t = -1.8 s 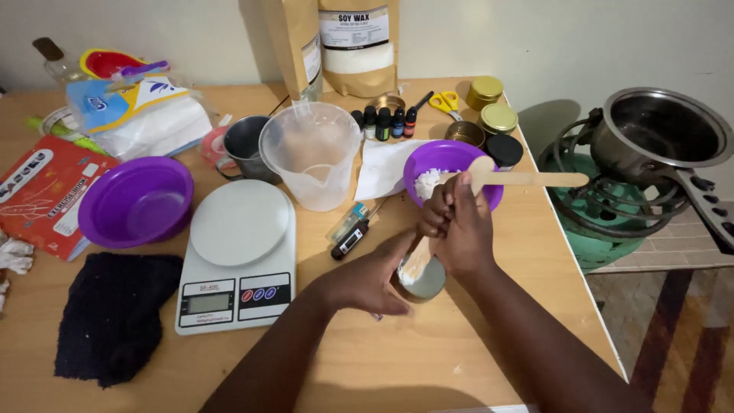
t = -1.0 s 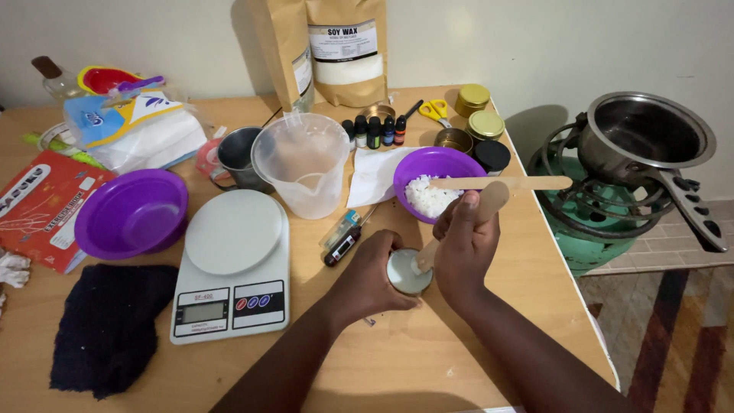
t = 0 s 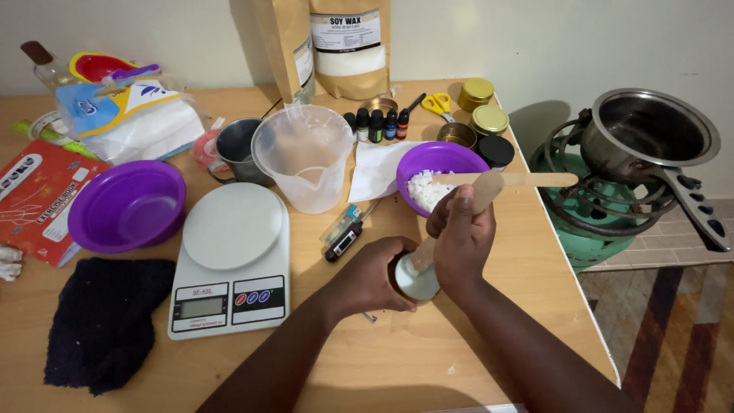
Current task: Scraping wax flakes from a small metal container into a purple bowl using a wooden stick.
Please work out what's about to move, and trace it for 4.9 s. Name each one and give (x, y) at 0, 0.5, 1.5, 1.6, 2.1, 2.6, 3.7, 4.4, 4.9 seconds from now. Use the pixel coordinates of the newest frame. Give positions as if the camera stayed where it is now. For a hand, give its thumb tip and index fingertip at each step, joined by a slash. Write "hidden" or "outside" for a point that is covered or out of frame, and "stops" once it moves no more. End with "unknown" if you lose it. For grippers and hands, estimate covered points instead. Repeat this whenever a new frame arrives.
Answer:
small round metal tin: (415, 278) (414, 280) (414, 288) (415, 288) (418, 281) (413, 275) (416, 282) (420, 293) (418, 282)
wide wooden stick: (458, 223) (452, 219) (435, 218) (435, 219) (468, 222) (463, 227) (448, 217) (431, 232) (464, 229)
left hand: (421, 317)/(421, 253) (411, 314)/(423, 257) (399, 316)/(422, 272) (398, 315)/(423, 270) (421, 323)/(416, 254) (421, 312)/(412, 250) (415, 317)/(417, 268) (401, 327)/(419, 272) (418, 325)/(424, 252)
right hand: (470, 190)/(452, 207) (464, 186)/(446, 204) (447, 176)/(433, 203) (445, 176)/(434, 203) (485, 182)/(467, 202) (474, 195)/(456, 212) (463, 179)/(445, 201) (437, 192)/(428, 219) (478, 195)/(457, 215)

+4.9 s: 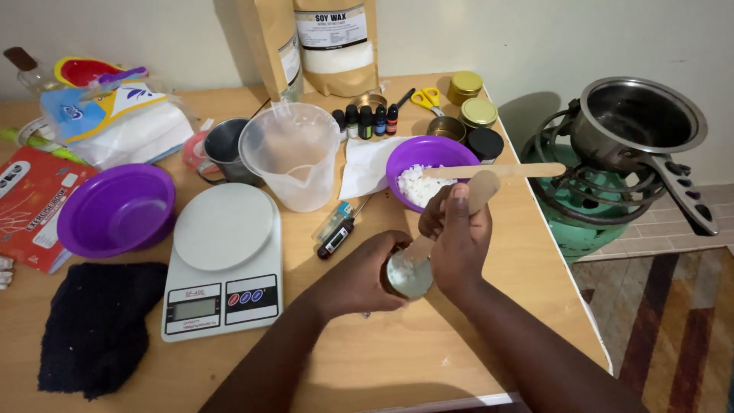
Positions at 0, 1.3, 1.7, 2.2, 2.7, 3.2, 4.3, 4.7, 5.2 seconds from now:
small round metal tin: (408, 275) (407, 281) (410, 285) (414, 299) (405, 272) (404, 269) (408, 277) (418, 296) (410, 273)
wide wooden stick: (451, 221) (434, 220) (423, 221) (409, 226) (441, 218) (451, 227) (432, 213) (409, 224) (448, 218)
left hand: (409, 318)/(413, 246) (405, 320)/(411, 262) (395, 325)/(408, 275) (391, 329)/(415, 280) (407, 317)/(400, 238) (410, 309)/(401, 245) (403, 313)/(405, 267) (394, 330)/(408, 289) (408, 313)/(405, 241)
right hand: (463, 187)/(444, 208) (446, 187)/(427, 204) (429, 187)/(417, 212) (410, 190)/(405, 218) (456, 184)/(439, 206) (462, 198)/(441, 213) (442, 177)/(428, 198) (411, 186)/(407, 216) (465, 187)/(445, 205)

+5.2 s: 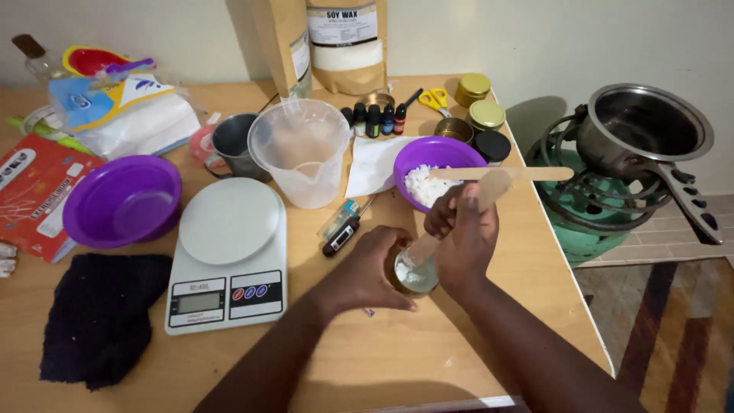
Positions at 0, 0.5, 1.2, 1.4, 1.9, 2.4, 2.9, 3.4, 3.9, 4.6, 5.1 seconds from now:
wide wooden stick: (456, 218) (466, 217) (461, 215) (451, 212) (434, 209) (432, 215) (464, 216) (459, 214) (453, 210) (438, 207) (463, 213)
left hand: (413, 312)/(412, 240) (420, 303)/(408, 227) (431, 300)/(424, 255) (421, 304)/(419, 253) (412, 323)/(411, 273) (405, 318)/(416, 247) (420, 305)/(415, 245) (421, 299)/(417, 245) (417, 298)/(416, 245) (412, 304)/(421, 232) (416, 301)/(419, 239)
right hand: (475, 187)/(454, 205) (481, 188)/(460, 200) (471, 190)/(454, 195) (468, 181)/(446, 189) (452, 174)/(430, 195) (447, 178)/(431, 199) (474, 188)/(455, 200) (469, 190)/(451, 193) (465, 184)/(448, 191) (447, 174)/(433, 186) (472, 190)/(453, 198)

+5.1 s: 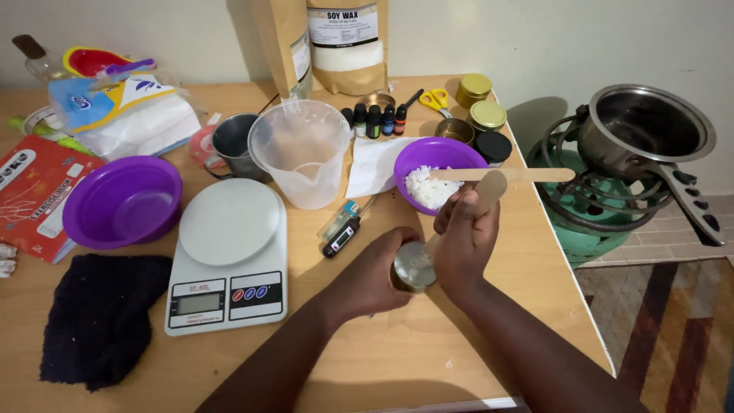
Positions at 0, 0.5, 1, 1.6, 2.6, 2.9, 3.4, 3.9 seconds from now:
small round metal tin: (414, 266) (414, 270) (416, 273) (422, 285) (412, 266) stops
wide wooden stick: (464, 215) (456, 212) (443, 206) (427, 218) (462, 216) (458, 215) (449, 212) (444, 208)
left hand: (417, 302)/(420, 240) (427, 302)/(419, 245) (421, 306)/(415, 261) (406, 318)/(419, 270) (419, 295)/(407, 246) (423, 302)/(415, 252) (419, 300)/(415, 240) (418, 306)/(414, 244)
right hand: (474, 191)/(455, 199) (469, 187)/(450, 193) (455, 176)/(439, 188) (434, 185)/(423, 203) (468, 196)/(453, 195) (463, 196)/(446, 195) (458, 189)/(442, 193) (458, 182)/(442, 192)

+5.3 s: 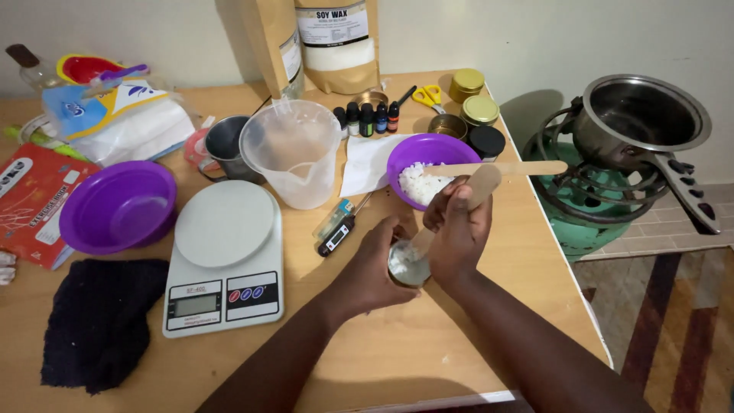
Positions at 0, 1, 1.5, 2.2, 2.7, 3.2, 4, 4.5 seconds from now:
small round metal tin: (408, 264) (409, 264) (417, 284) (440, 148) (439, 157) (431, 158) (432, 166) (432, 169)
wide wooden stick: (453, 212) (441, 198) (417, 216) (518, 170) (513, 176) (517, 183) (522, 171) (513, 172)
left hand: (420, 296)/(402, 218) (414, 300)/(413, 241) (403, 317)/(409, 273) (426, 152)/(455, 117) (417, 163)/(452, 134) (418, 165)/(456, 141) (414, 170)/(452, 141) (419, 166)/(455, 150)
right hand: (468, 187)/(450, 192) (458, 171)/(438, 182) (424, 180)/(412, 210) (519, 152)/(488, 162) (506, 146)/(482, 168) (519, 153)/(490, 172) (531, 144)/(494, 164) (510, 140)/(479, 169)

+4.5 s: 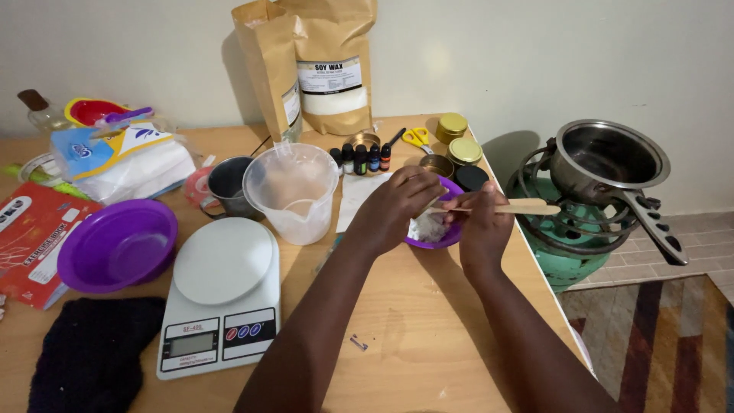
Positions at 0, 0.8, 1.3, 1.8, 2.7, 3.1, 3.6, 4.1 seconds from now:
small round metal tin: (422, 206) (418, 196) (419, 198) (413, 194) (412, 198) (420, 192) (415, 190) (401, 223)
wide wooden stick: (495, 210) (499, 209) (507, 203) (489, 210) (459, 228) (493, 218) (481, 218) (491, 206)
left hand: (410, 204)/(443, 189) (401, 200)/(434, 181) (399, 206)/(432, 183) (394, 201)/(428, 174) (396, 209)/(425, 176) (392, 205)/(431, 184) (396, 197)/(420, 169) (409, 249)/(399, 210)
right hand: (491, 182)/(465, 207) (499, 185)/(468, 203) (525, 182)/(491, 196) (501, 190)/(471, 201) (455, 212)/(440, 217) (504, 203)/(482, 205) (477, 200)/(463, 209) (499, 181)/(487, 198)

